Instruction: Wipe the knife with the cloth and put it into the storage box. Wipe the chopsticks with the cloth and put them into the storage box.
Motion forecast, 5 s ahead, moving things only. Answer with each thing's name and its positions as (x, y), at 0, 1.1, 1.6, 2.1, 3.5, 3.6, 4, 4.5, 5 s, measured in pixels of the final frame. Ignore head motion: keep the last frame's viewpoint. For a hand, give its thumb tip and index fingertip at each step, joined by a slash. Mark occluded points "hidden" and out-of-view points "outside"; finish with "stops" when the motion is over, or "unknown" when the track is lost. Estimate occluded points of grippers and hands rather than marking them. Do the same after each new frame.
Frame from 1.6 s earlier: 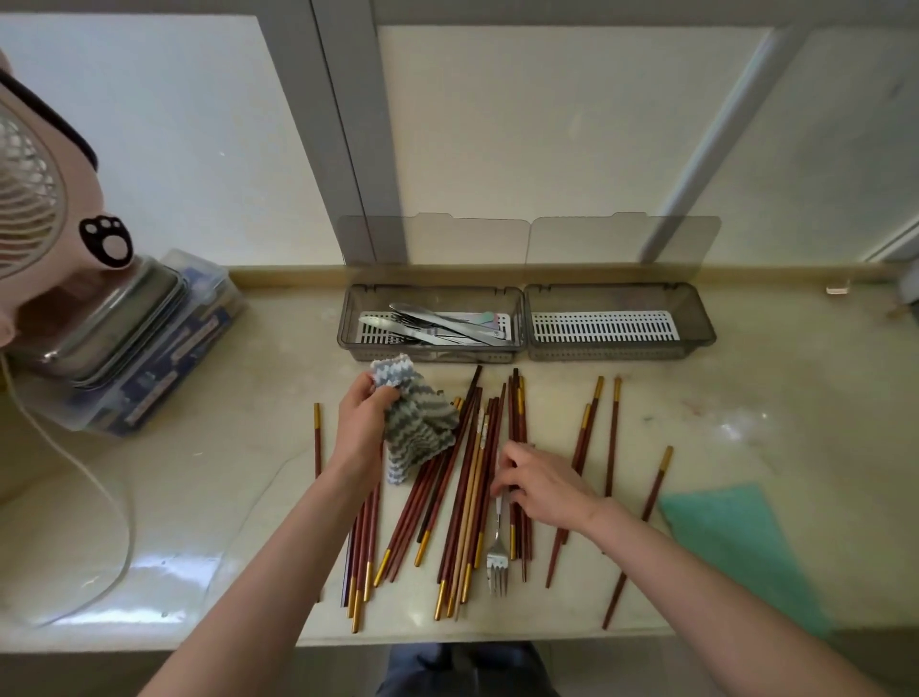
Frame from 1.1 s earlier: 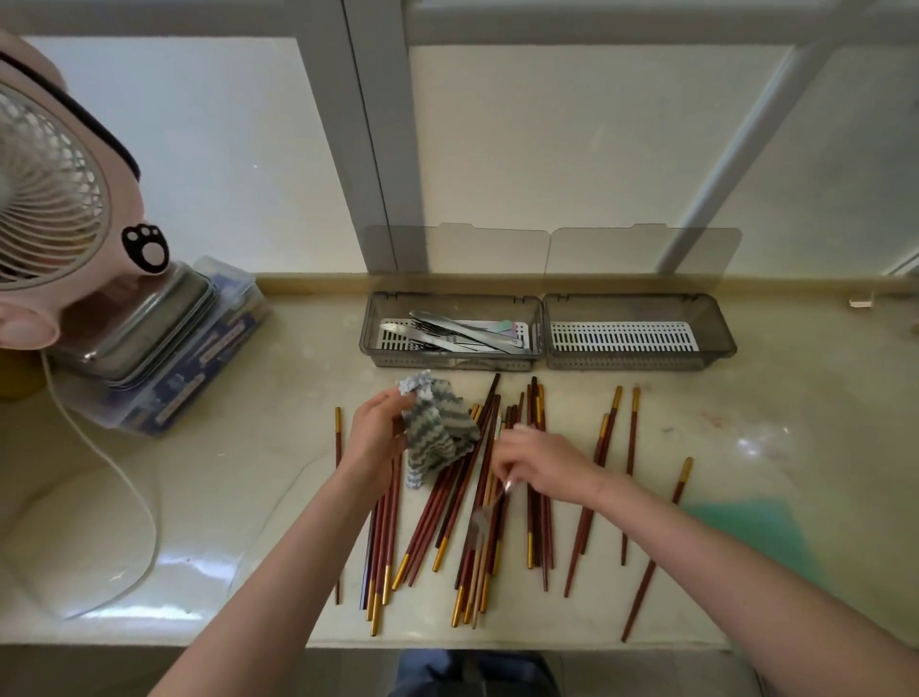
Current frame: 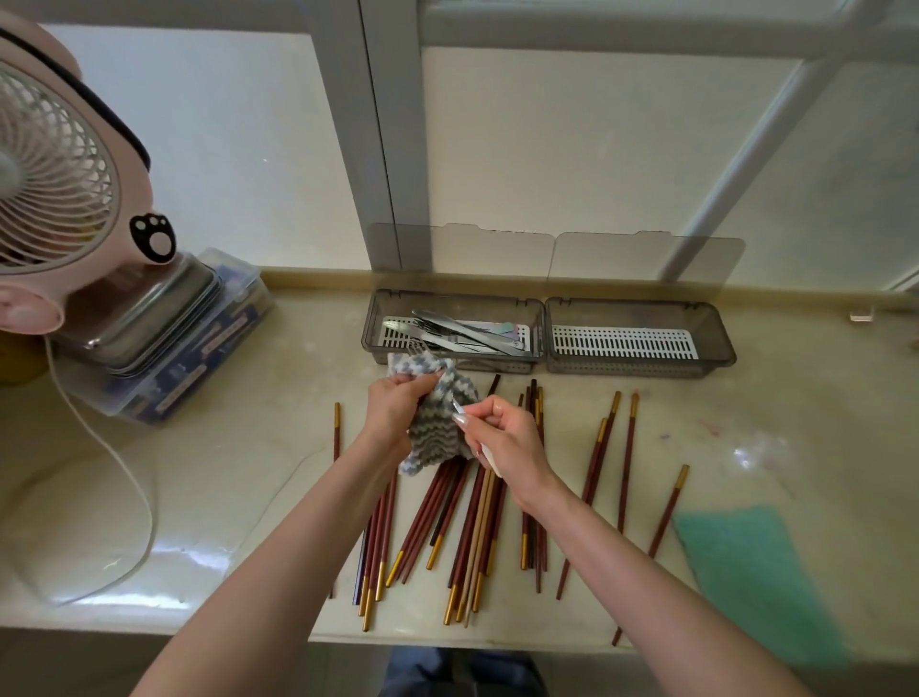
grey and white striped cloth: (435, 410) (445, 407) (472, 444) (461, 460) (408, 438) (416, 440) (441, 418) (469, 421) (429, 365)
metal fork: (462, 420) (448, 404) (426, 366) (473, 328) hidden hidden hidden hidden hidden
pair of light wooden chopsticks: (480, 532) (480, 532) (480, 532) (480, 532) (481, 524) (484, 521) (469, 406) (493, 414) (491, 439)
left hand: (441, 381)/(441, 384) (440, 379)/(445, 386) (467, 415)/(477, 420) (448, 430)/(444, 440) (391, 409)/(402, 416) (397, 413)/(415, 411) (446, 414)/(454, 380) (481, 398)/(484, 396) (417, 346)/(427, 333)
right hand: (458, 416)/(461, 422) (467, 449)/(453, 412) (473, 410)/(497, 406) (478, 349)/(468, 339) (499, 481)/(487, 478) (497, 474)/(489, 475) (476, 445)/(468, 439) (487, 430)/(481, 447) (482, 448)/(463, 470)

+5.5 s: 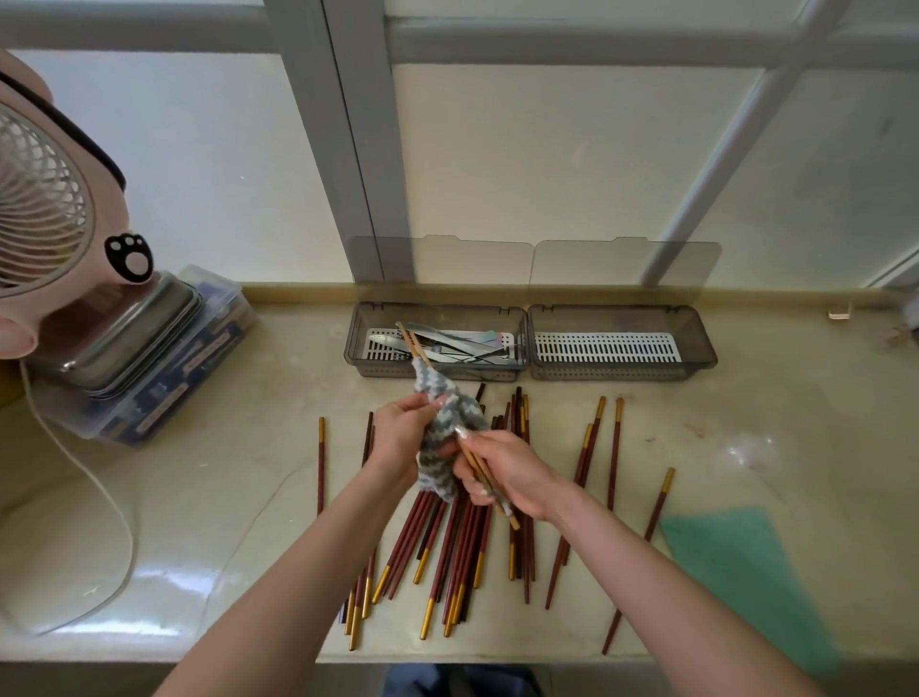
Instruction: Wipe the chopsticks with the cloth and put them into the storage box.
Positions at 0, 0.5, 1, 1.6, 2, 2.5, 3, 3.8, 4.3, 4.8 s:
grey and white striped cloth: (448, 428) (452, 421) (458, 416) (534, 417) (525, 418) (511, 407) (504, 422) (476, 399) (483, 400) (440, 370)
pair of light wooden chopsticks: (458, 431) (432, 369) (442, 346) (620, 286) (622, 313) (608, 331) (607, 342) stops
pair of red gold-tipped chopsticks: (580, 480) (580, 480) (580, 480) (580, 480) (580, 480) (580, 480) (588, 493) (521, 388) (504, 404) (495, 406)
left hand: (442, 407)/(449, 403) (453, 399)/(458, 400) (467, 398)/(473, 397) (560, 397)/(541, 396) (521, 387)/(519, 393) (491, 381)/(500, 384) (486, 395)/(499, 396) (455, 369)/(463, 364) (467, 368)/(472, 371) (430, 348)/(436, 338)
right hand: (455, 433)/(446, 457) (464, 433)/(465, 449) (468, 428)/(478, 426) (586, 311)/(575, 312) (628, 329)/(625, 332) (622, 336)/(613, 319) (597, 460)/(583, 453) (513, 424)/(506, 436) (504, 429)/(476, 435) (513, 444)/(484, 460)

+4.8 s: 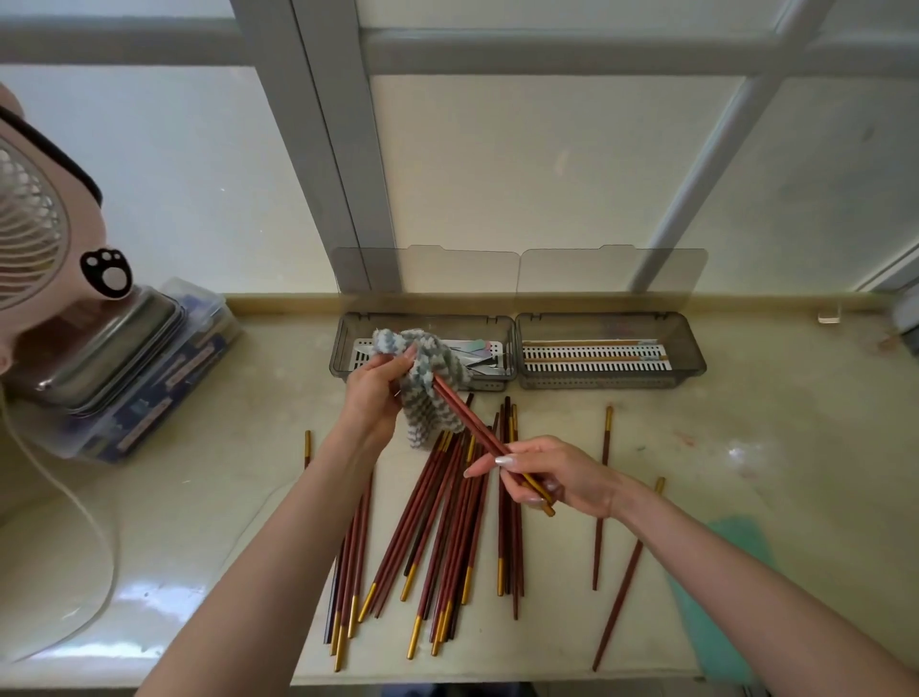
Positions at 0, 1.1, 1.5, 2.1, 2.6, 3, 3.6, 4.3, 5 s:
grey and white striped cloth: (424, 384) (449, 422) (464, 445) (495, 435) (493, 442) (488, 439) (495, 461) (494, 449) (476, 439)
pair of red gold-tipped chopsticks: (474, 424) (438, 386) (448, 369) (635, 270) (582, 350) (585, 341) (593, 346) stops
pair of red gold-tipped chopsticks: (600, 520) (600, 520) (600, 520) (600, 520) (600, 520) (600, 520) (624, 533) (604, 481) (505, 529)
left hand: (412, 361)/(419, 351) (456, 402)/(458, 407) (476, 421)/(477, 422) (507, 420)/(503, 426) (488, 415)/(503, 412) (483, 403)/(495, 408) (491, 419)/(504, 423) (494, 430)/(513, 411) (477, 424)/(497, 418)
right hand: (496, 459)/(467, 475) (474, 451)/(461, 450) (482, 430)/(497, 422) (605, 289)/(596, 287) (611, 346)/(611, 327) (609, 351)/(600, 341) (622, 501)/(611, 496) (582, 479)/(579, 466) (455, 528)/(488, 559)

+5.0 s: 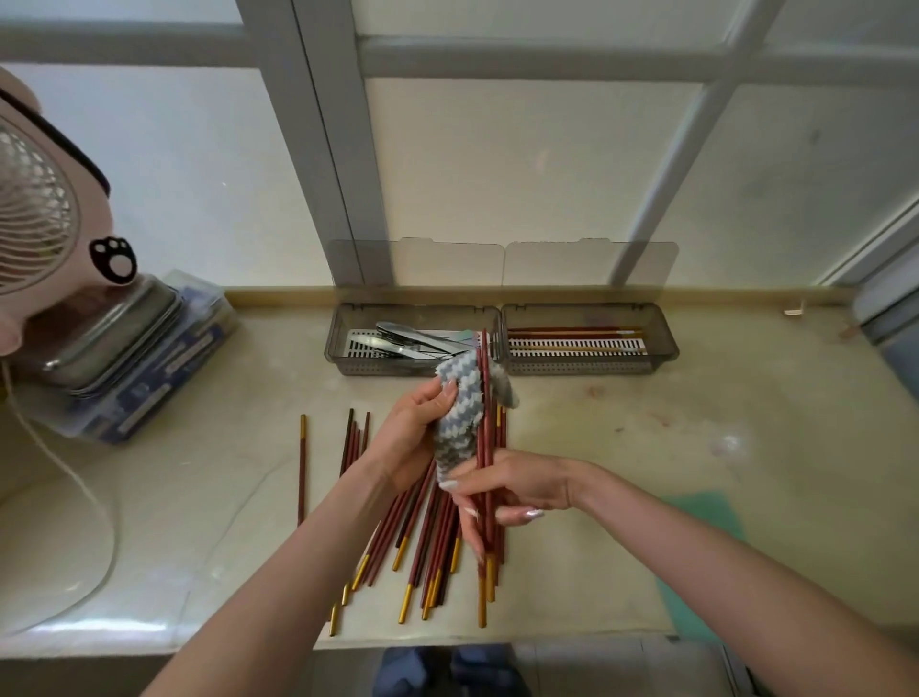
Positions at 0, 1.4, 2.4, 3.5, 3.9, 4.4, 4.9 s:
grey and white striped cloth: (462, 407) (381, 402) (452, 402) (482, 459) (451, 425) (425, 425) (417, 436)
pair of red gold-tipped chopsticks: (487, 471) (444, 428) (422, 350) (594, 232) (574, 333) (574, 329) hidden
pair of red gold-tipped chopsticks: (501, 446) (501, 446) (501, 446) (501, 446) (501, 446) (506, 469) (488, 464)
left hand: (463, 393)/(482, 388) (369, 356)/(367, 360) (456, 396)/(463, 400) (480, 436)/(490, 439) (429, 416)/(449, 395) (400, 411)/(419, 398) (406, 422)/(422, 401)
right hand: (443, 485)/(473, 512) (479, 457)/(468, 460) (462, 425)/(477, 423) (590, 237)/(577, 243) (583, 343)/(578, 330) (523, 459)/(502, 458) (519, 459)/(500, 449)

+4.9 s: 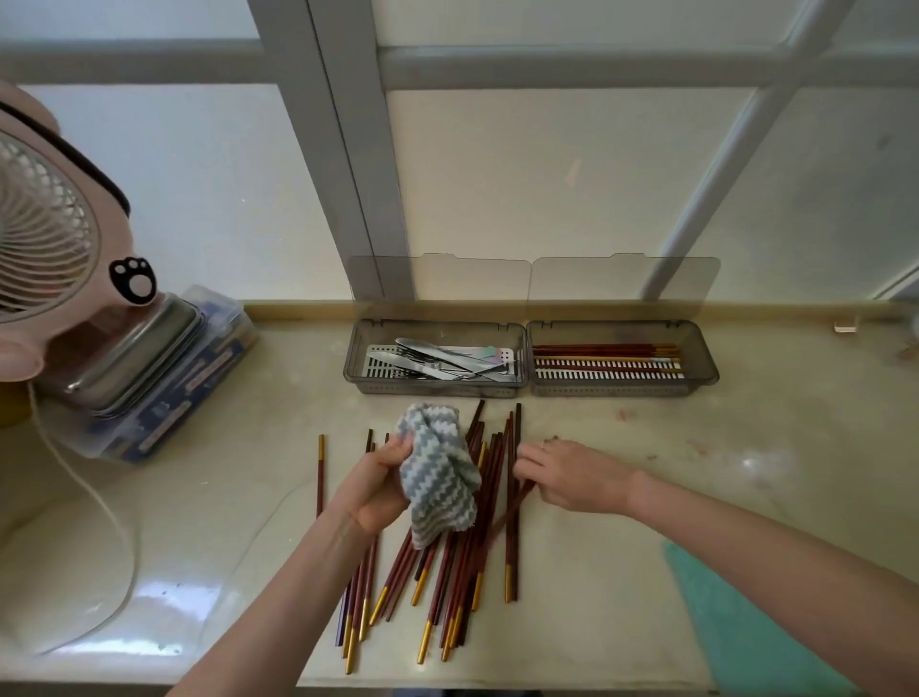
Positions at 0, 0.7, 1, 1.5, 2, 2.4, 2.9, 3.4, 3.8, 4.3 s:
grey and white striped cloth: (438, 471) (439, 436) (428, 440) (429, 452) (390, 413) (424, 425) (414, 430) (441, 441) (452, 467) (483, 479)
pair of red gold-tipped chopsticks: (514, 506) (488, 472) (474, 491) (456, 499) (436, 471) (439, 468) (436, 469) (427, 431) (427, 409) (510, 396)
left hand: (427, 460)/(443, 429) (421, 408)/(440, 395) (414, 409)/(429, 405) (435, 421)/(431, 422) (379, 381)/(376, 386) (420, 414)/(430, 411) (432, 431)/(432, 437) (452, 448)/(463, 446) (461, 453)/(470, 449) (503, 480)/(493, 478)
right hand: (545, 490)/(524, 479) (493, 467)/(484, 502) (476, 480)/(457, 511) (449, 486)/(440, 511) (470, 504)/(454, 520) (462, 492)/(444, 511) (465, 506)/(448, 522) (474, 494)/(479, 485) (481, 515)/(486, 486) (539, 432)/(526, 414)

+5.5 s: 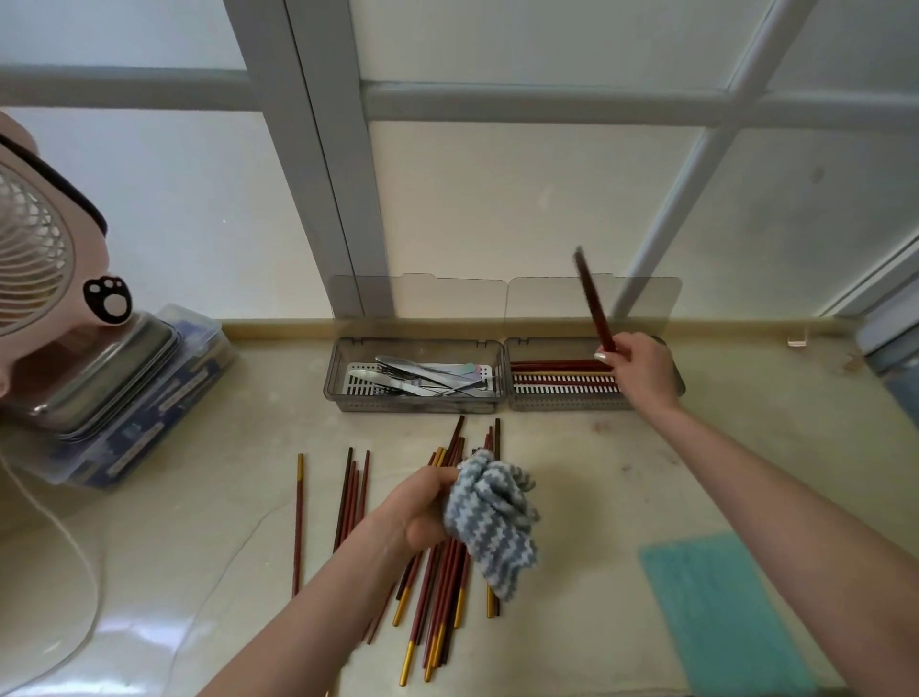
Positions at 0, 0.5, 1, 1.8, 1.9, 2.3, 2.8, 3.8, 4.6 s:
grey and white striped cloth: (492, 517) (433, 501) (439, 457) (395, 460) (387, 458) (403, 475) (421, 448) (387, 435) (378, 453)
pair of red gold-tipped chopsticks: (600, 323) (570, 375) (578, 377) stops
pair of red gold-tipped chopsticks: (492, 601) (492, 601) (502, 503) (466, 530) (464, 529) (411, 505) (428, 552) (387, 498) (386, 496)
left hand: (473, 478)/(498, 480) (444, 464)/(435, 442) (406, 415)/(424, 428) (372, 477)/(380, 447) (352, 476)/(352, 450) (416, 452)/(424, 445) (413, 455)/(435, 448) (382, 443)/(401, 436) (363, 430)/(376, 422)
right hand: (601, 351)/(602, 350) (605, 387)/(601, 376) (485, 479)/(504, 475) (470, 479)/(479, 483) (466, 479)/(481, 482) (447, 457)/(450, 457) (422, 477)/(426, 487) (439, 508)/(431, 527) (458, 503)/(442, 520)

